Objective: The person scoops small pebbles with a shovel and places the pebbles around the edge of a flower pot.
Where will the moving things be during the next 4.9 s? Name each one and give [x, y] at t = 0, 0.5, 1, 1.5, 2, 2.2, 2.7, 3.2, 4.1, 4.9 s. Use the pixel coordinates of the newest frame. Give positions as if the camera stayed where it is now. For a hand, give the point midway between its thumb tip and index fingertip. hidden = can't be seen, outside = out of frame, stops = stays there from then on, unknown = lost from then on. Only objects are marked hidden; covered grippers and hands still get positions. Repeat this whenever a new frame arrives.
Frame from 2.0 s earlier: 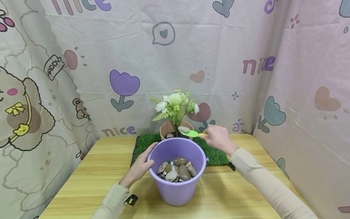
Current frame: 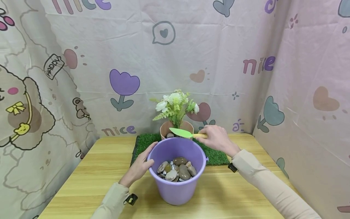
green shovel with yellow handle: [190, 135] [188, 141] [185, 157] [183, 165] [183, 165] [183, 164] [180, 162] stops
right hand: [194, 138] [192, 145] [190, 157] [188, 166] [188, 165] [188, 165] [184, 161] [179, 158] [182, 164] [183, 164]

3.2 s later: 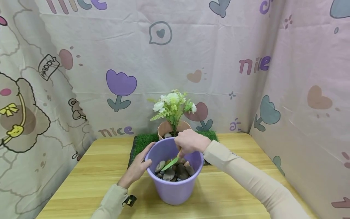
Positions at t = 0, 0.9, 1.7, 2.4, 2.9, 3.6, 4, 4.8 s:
green shovel with yellow handle: [175, 161] [176, 163] [177, 162] [178, 157] [179, 153] [182, 149] [183, 145] [186, 133]
mottled gray-beige pebble: [160, 166] [161, 166] [161, 165] [161, 157] [161, 152] [164, 147] [165, 142] [170, 129]
right hand: [177, 158] [180, 163] [181, 164] [182, 158] [182, 155] [186, 152] [188, 148] [190, 135]

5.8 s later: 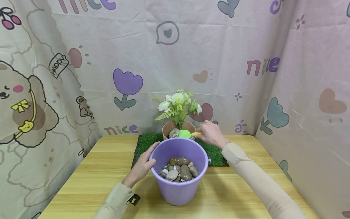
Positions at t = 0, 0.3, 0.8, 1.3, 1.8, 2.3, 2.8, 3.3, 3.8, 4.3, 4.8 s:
green shovel with yellow handle: [189, 134] [188, 135] [188, 136] [189, 134] [190, 134] [191, 134] [192, 133] [191, 136] [189, 141] [187, 151] [185, 160]
right hand: [192, 136] [190, 136] [189, 136] [191, 136] [193, 136] [195, 136] [196, 136] [195, 140] [195, 146] [191, 152] [189, 159]

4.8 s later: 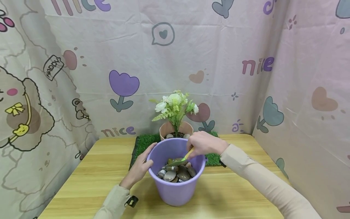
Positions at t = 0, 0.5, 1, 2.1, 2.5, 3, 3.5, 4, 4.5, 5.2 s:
green shovel with yellow handle: [182, 161] [180, 162] [178, 161] [181, 159] [182, 154] [182, 154] [181, 152] [181, 151] [182, 151] [186, 149]
small round gray-brown pebble: hidden hidden [165, 164] [166, 161] [164, 157] [162, 155] [160, 153] [160, 153] [160, 151] [168, 148]
small amber pebble: [170, 161] [170, 161] [171, 161] [172, 158] [170, 154] [167, 152] [166, 150] [165, 150] [166, 148] [175, 148]
right hand: [186, 159] [182, 160] [181, 160] [183, 159] [184, 155] [184, 154] [184, 153] [185, 153] [186, 152] [190, 151]

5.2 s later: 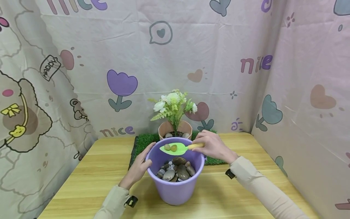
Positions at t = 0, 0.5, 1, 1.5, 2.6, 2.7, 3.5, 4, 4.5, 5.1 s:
green shovel with yellow handle: [185, 148] [189, 144] [196, 137] [197, 132] [195, 128] [195, 128] [196, 130] [195, 131] [192, 135] [189, 144]
small round gray-brown pebble: [167, 147] [172, 142] [180, 133] [183, 129] hidden hidden hidden hidden hidden hidden
small amber pebble: [174, 148] [179, 143] [185, 135] [188, 131] [188, 126] [188, 126] [179, 134] stops
right hand: [189, 150] [194, 146] [200, 139] [200, 135] [198, 130] [197, 130] [199, 132] [197, 134] [196, 138] [193, 145]

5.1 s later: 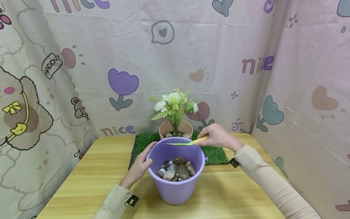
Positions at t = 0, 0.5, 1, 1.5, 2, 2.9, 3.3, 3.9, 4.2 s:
green shovel with yellow handle: [190, 144] [189, 158] [189, 170] [185, 164] [184, 163] [180, 159] [180, 155] [182, 152] [182, 152]
flat pale oval pebble: [170, 174] [170, 174] [170, 174] [169, 168] [169, 167] [162, 165] [162, 158] [164, 152] [164, 153]
right hand: [194, 145] [193, 157] [194, 167] [190, 163] [187, 163] [180, 161] [182, 157] [185, 154] [185, 155]

